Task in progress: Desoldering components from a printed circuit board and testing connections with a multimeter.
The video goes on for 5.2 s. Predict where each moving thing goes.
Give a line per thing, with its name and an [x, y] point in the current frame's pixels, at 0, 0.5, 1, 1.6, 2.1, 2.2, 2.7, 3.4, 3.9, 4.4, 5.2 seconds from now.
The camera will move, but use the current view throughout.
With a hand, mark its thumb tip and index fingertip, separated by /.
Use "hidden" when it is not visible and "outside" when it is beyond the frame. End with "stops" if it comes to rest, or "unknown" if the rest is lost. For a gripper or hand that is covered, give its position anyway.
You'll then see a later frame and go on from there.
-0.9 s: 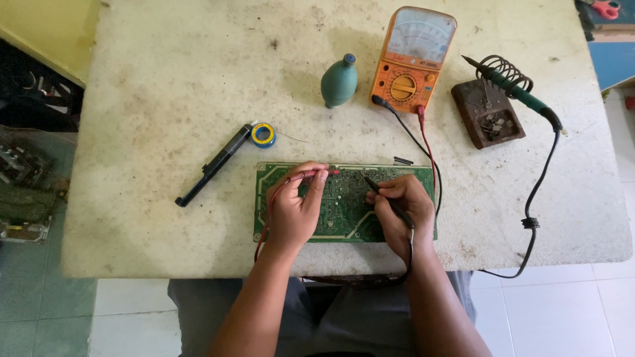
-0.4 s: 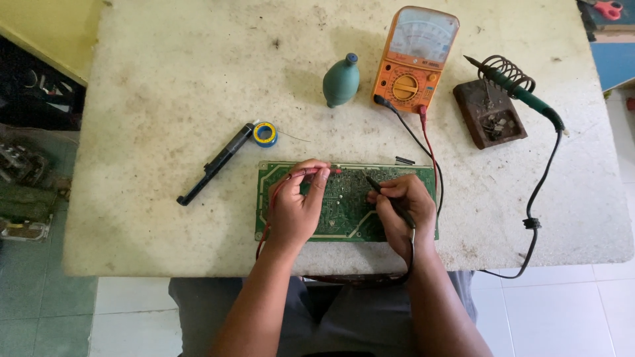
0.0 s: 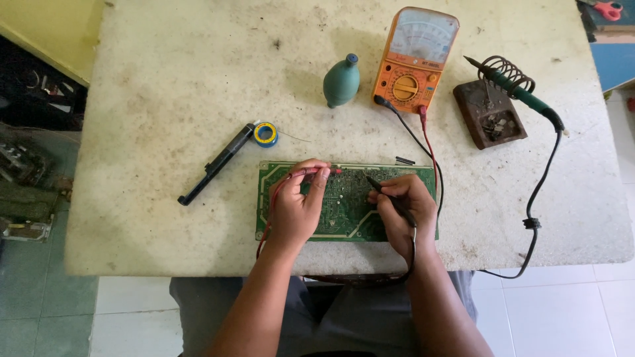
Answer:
black multimeter probe: [392, 201] [400, 196] [381, 193] [376, 197] [374, 196] [374, 196] [374, 196] [374, 196] [374, 197] [374, 196] [376, 201]
left hand: [323, 169]/[328, 166] [323, 167]/[327, 164] [321, 167]/[326, 164] [305, 167]/[311, 167] [307, 167]/[312, 167] [308, 167]/[313, 167] [309, 165]/[315, 167] [313, 169]/[321, 171] [316, 171]/[323, 172] [317, 170]/[323, 172] [305, 168]/[310, 168]
right hand: [383, 197]/[385, 194] [387, 194]/[392, 191] [368, 191]/[376, 191] [366, 193]/[372, 193] [363, 193]/[369, 193] [364, 193]/[368, 192] [362, 193]/[367, 194] [364, 193]/[368, 193] [364, 193]/[369, 193] [363, 193]/[368, 192] [364, 200]/[370, 200]

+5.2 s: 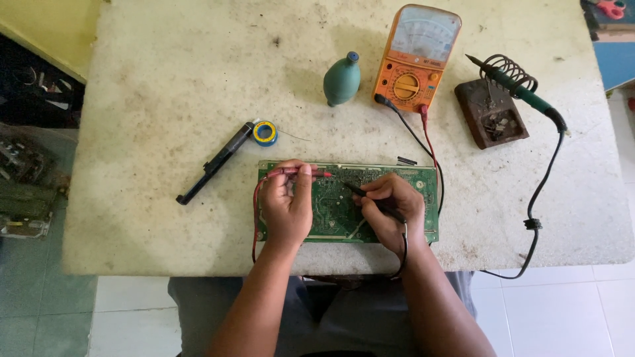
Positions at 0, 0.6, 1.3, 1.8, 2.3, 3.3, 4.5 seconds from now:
red multimeter probe: [305, 172] [292, 175] stops
left hand: [304, 167]/[309, 167] [292, 168]/[296, 168] [296, 167]/[303, 171] stops

